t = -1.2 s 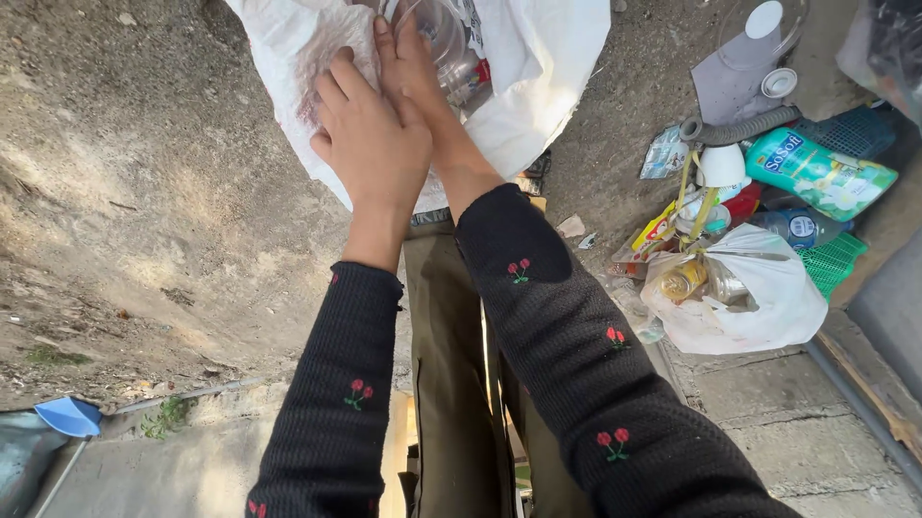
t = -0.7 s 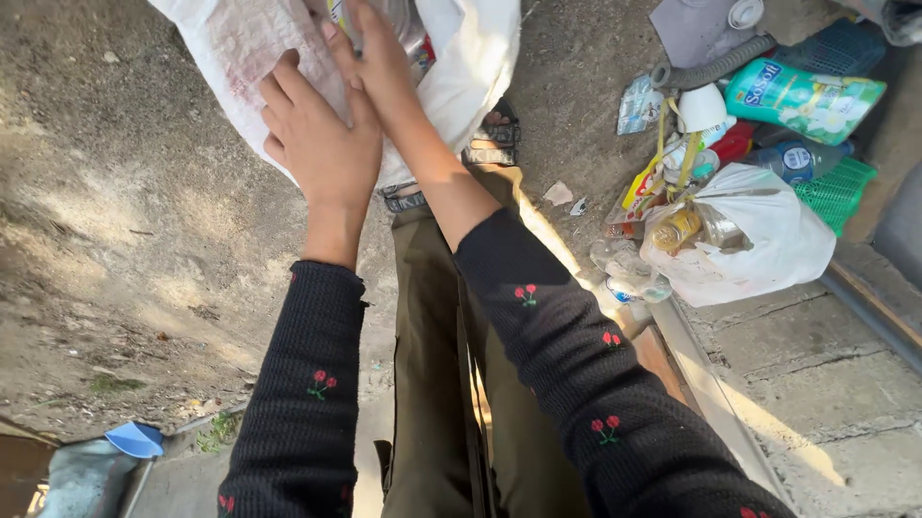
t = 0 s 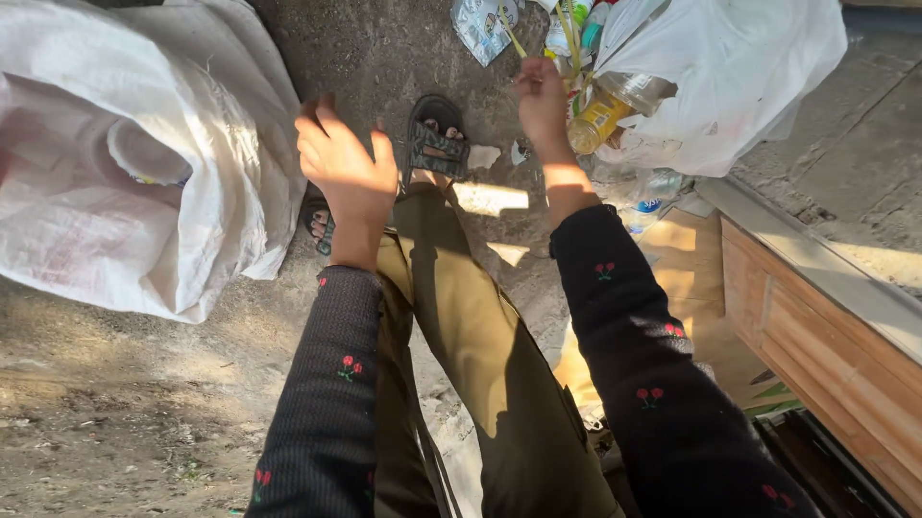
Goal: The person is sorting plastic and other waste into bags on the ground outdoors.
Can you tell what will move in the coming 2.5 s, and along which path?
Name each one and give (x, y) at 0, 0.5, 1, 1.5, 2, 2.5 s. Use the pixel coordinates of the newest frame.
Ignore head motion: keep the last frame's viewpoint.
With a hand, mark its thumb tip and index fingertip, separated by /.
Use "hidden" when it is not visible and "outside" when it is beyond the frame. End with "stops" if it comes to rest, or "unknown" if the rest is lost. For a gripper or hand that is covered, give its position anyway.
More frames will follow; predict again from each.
white plastic cup: (514, 13) (530, 39) (358, 162) (107, 228) hidden hidden
small white bottle with green label: (566, 27) (566, 27) (566, 27) (566, 27) (566, 27) (472, 83)
left hand: (377, 125)/(323, 95) (425, 125)/(389, 90) (374, 161)/(337, 120) (152, 207)/(73, 237) (214, 192)/(123, 200) (234, 181)/(147, 192)
right hand: (527, 77)/(526, 63) (522, 62)/(520, 54) (392, 230)/(381, 209) (376, 234)/(358, 208) (508, 96)/(506, 71) (519, 83)/(539, 77)

